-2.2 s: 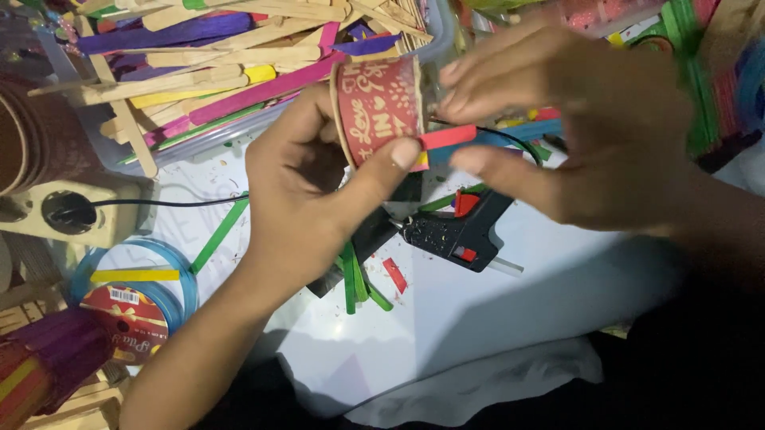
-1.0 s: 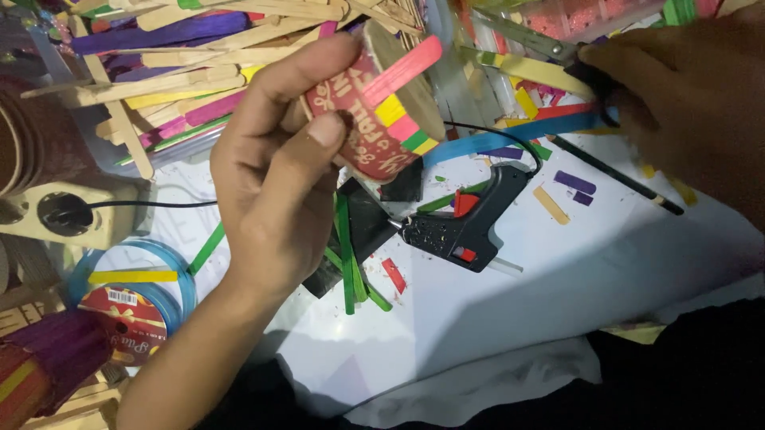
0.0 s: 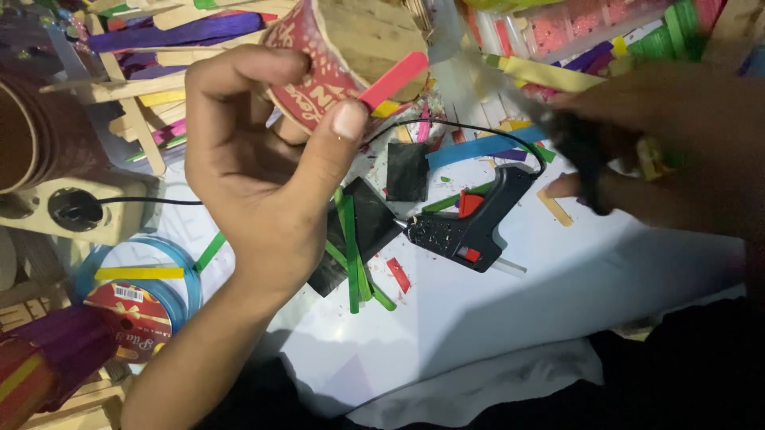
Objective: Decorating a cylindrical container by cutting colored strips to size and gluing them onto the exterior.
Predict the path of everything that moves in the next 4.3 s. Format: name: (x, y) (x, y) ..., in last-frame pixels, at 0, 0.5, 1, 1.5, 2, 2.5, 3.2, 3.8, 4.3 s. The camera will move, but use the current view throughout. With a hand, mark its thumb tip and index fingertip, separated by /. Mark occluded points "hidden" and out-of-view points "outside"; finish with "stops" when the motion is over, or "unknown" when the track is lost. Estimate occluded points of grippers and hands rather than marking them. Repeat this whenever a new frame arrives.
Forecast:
red printed paper cup: (344, 62) (326, 67) (347, 74) (355, 81) (362, 97) (365, 97) (374, 101) stops
red craft stick strip: (393, 80) (375, 71) (413, 105) (413, 143) (416, 148) (417, 151) (430, 158) (432, 155) (434, 164)
black-handled scissors: (547, 119) (523, 105) (451, 123) (455, 143) (458, 148) (458, 153) (461, 161) stops
left hand: (349, 110)/(287, 79) (330, 109)/(248, 84) (374, 140)/(256, 69) (388, 162)/(268, 104) (391, 171)/(273, 122) (391, 171)/(277, 144) (399, 177)/(295, 147) (400, 170)/(294, 151) (403, 175)/(302, 166)
right hand: (565, 206)/(548, 101) (533, 210)/(526, 80) (488, 141)/(477, 96) (477, 145)/(491, 122) (486, 182)/(484, 130) (499, 181)/(486, 134) (494, 186)/(480, 138) (500, 182)/(488, 136) (501, 205)/(482, 139)

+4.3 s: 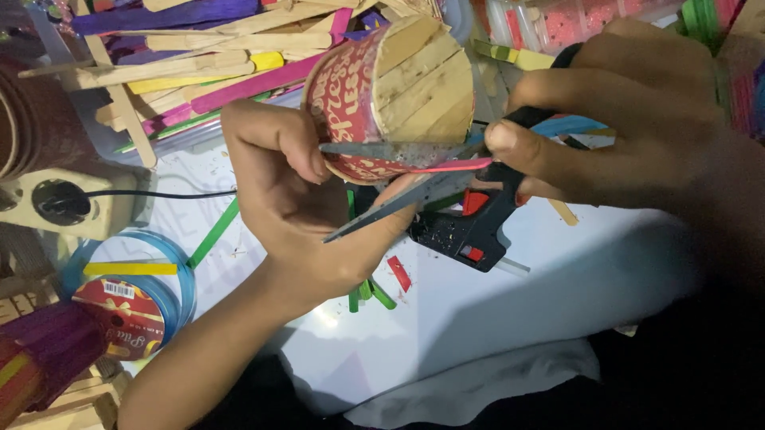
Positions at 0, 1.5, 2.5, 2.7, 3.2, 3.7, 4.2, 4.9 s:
red printed paper cup: (390, 99) (376, 79) (328, 50) (320, 56) (373, 86) (375, 129) (391, 80) (382, 71)
red craft stick strip: (452, 166) (416, 160) (332, 99) (299, 110) (332, 126) (360, 140) (427, 99) (413, 60)
black-handled scissors: (471, 160) (477, 144) (609, 77) (623, 70) (543, 122) stops
pale yellow utility knife: (528, 60) (528, 60) (528, 60) (528, 60) (528, 60) (560, 66) (660, 30) (600, 37)
left hand: (417, 178)/(308, 167) (401, 174)/(268, 120) (324, 115)/(247, 81) (292, 134)/(219, 68) (379, 135)/(293, 86) (363, 202)/(338, 53) (419, 137)/(341, 41) (361, 94)/(290, 1)
right hand: (513, 208)/(496, 138) (524, 174)/(513, 140) unknown

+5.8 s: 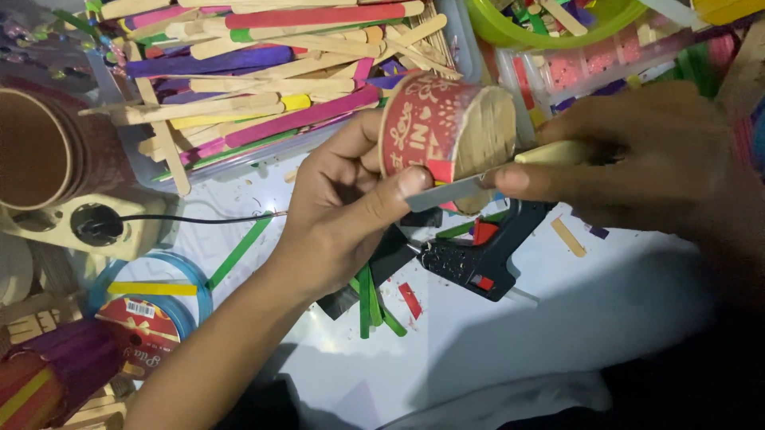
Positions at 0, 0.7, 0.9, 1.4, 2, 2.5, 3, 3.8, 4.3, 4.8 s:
red printed paper cup: (445, 134) (460, 153) (465, 158) (458, 171) (465, 168) (465, 174) (468, 172) (469, 176) stops
red craft stick strip: (440, 171) (453, 188) (456, 203) (442, 216) (455, 219) (450, 231) (457, 222) (458, 230) (448, 219) (454, 229)
pale yellow utility knife: (544, 158) (545, 176) (544, 187) (575, 199) (552, 202) (583, 204) (562, 203) (575, 208) (585, 191) (583, 203)
left hand: (419, 184)/(425, 142) (442, 193)/(461, 161) (442, 202)/(466, 172) (428, 214)/(460, 170) (446, 213)/(465, 177) (439, 229)/(460, 191) (447, 220)/(464, 190) (446, 225)/(464, 187) (437, 217)/(455, 192) (445, 225)/(464, 191)
right hand: (536, 161)/(507, 175) (554, 184)/(486, 199) (553, 190)/(489, 216) (593, 211)/(528, 232) (525, 199)/(487, 233) (599, 217)/(527, 236) (529, 213)/(486, 236) (543, 221)/(494, 244) (575, 196)/(503, 219) (554, 211)/(494, 234)

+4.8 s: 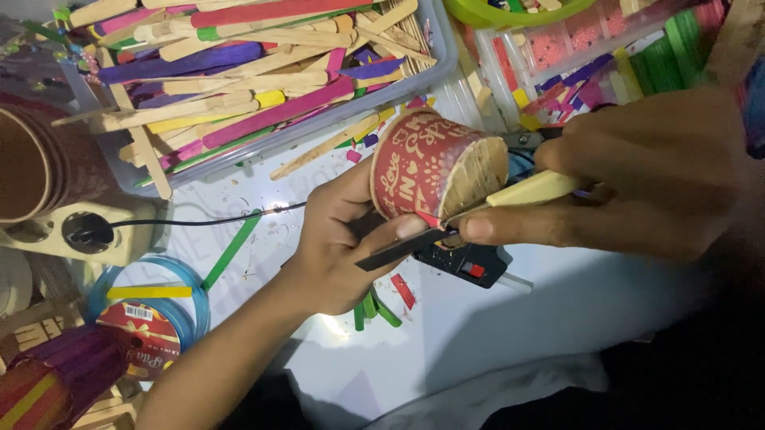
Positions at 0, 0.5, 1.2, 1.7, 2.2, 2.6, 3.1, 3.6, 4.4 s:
red printed paper cup: (438, 167) (437, 166) (432, 169) (435, 167) (427, 157) (371, 136) (383, 143) (451, 168) (446, 150)
red craft stick strip: (429, 220) (427, 218) (425, 220) (423, 222) (416, 202) (386, 162) (395, 194) (465, 231) (475, 208)
pale yellow utility knife: (524, 191) (519, 195) (545, 177) (520, 211) (555, 177) (612, 33) (608, 52) (547, 115) (553, 128)
left hand: (418, 217)/(438, 181) (418, 217)/(431, 180) (410, 228)/(429, 189) (410, 217)/(429, 178) (403, 207)/(427, 171) (387, 185)/(387, 155) (416, 190)/(382, 152) (442, 238)/(435, 142) (474, 232)/(440, 201)
right hand: (527, 197)/(468, 223) (518, 207)/(464, 227) (554, 176)/(488, 204) (511, 225)/(468, 244) (574, 202)/(498, 206) (614, 66)/(557, 22) (564, 82)/(549, 87) (503, 174)/(507, 110) (515, 155)/(480, 98)

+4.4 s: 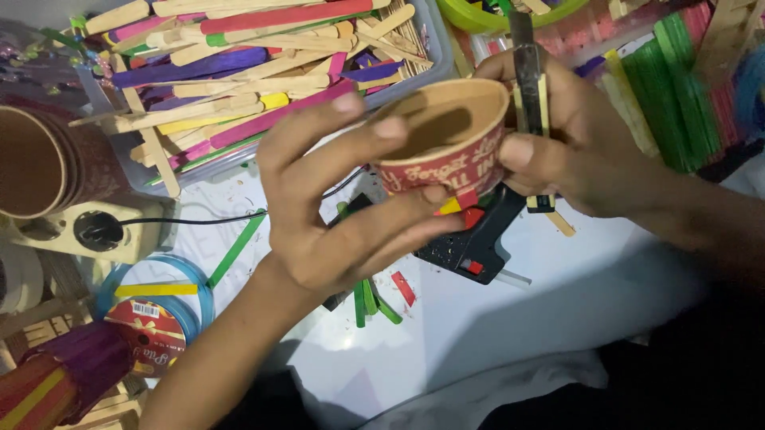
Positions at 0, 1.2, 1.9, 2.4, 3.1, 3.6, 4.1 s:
red printed paper cup: (440, 146) (298, 74) (279, 120) (299, 139) (296, 147) (214, 104) (265, 197)
red craft stick strip: (467, 199) (329, 92) (326, 137) (344, 150) (345, 171) hidden hidden
pale yellow utility knife: (532, 117) (528, 83) (536, 95) (536, 95) (536, 95) (536, 95) hidden
left hand: (468, 224)/(434, 192) (322, 110)/(244, 40) (312, 154)/(251, 47) (312, 170)/(267, 47) (318, 185)/(269, 63) (256, 140)/(185, 74) (276, 214)/(284, 182)
right hand: (505, 150)/(473, 97) (541, 95)/(524, 55) (514, 219)/(467, 223) (397, 127)/(382, 117) (411, 118)/(422, 122) (403, 151)/(421, 152) (403, 44)/(409, 48)

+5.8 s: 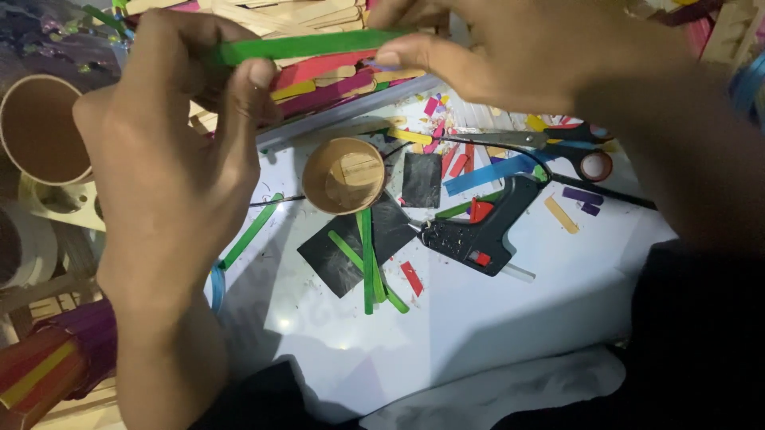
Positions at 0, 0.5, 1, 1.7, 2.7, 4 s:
black-handled scissors: (530, 139) (530, 139) (530, 139) (530, 139) (567, 120) (493, 174)
green craft stick: (308, 45) (281, 40) (296, 37) (410, 138) (357, 165) (390, 177)
left hand: (264, 58)/(233, 62) (245, 35)/(214, 37) (263, 47)/(220, 38) (389, 168)/(374, 164) (352, 155)/(363, 134) (384, 188)/(415, 153)

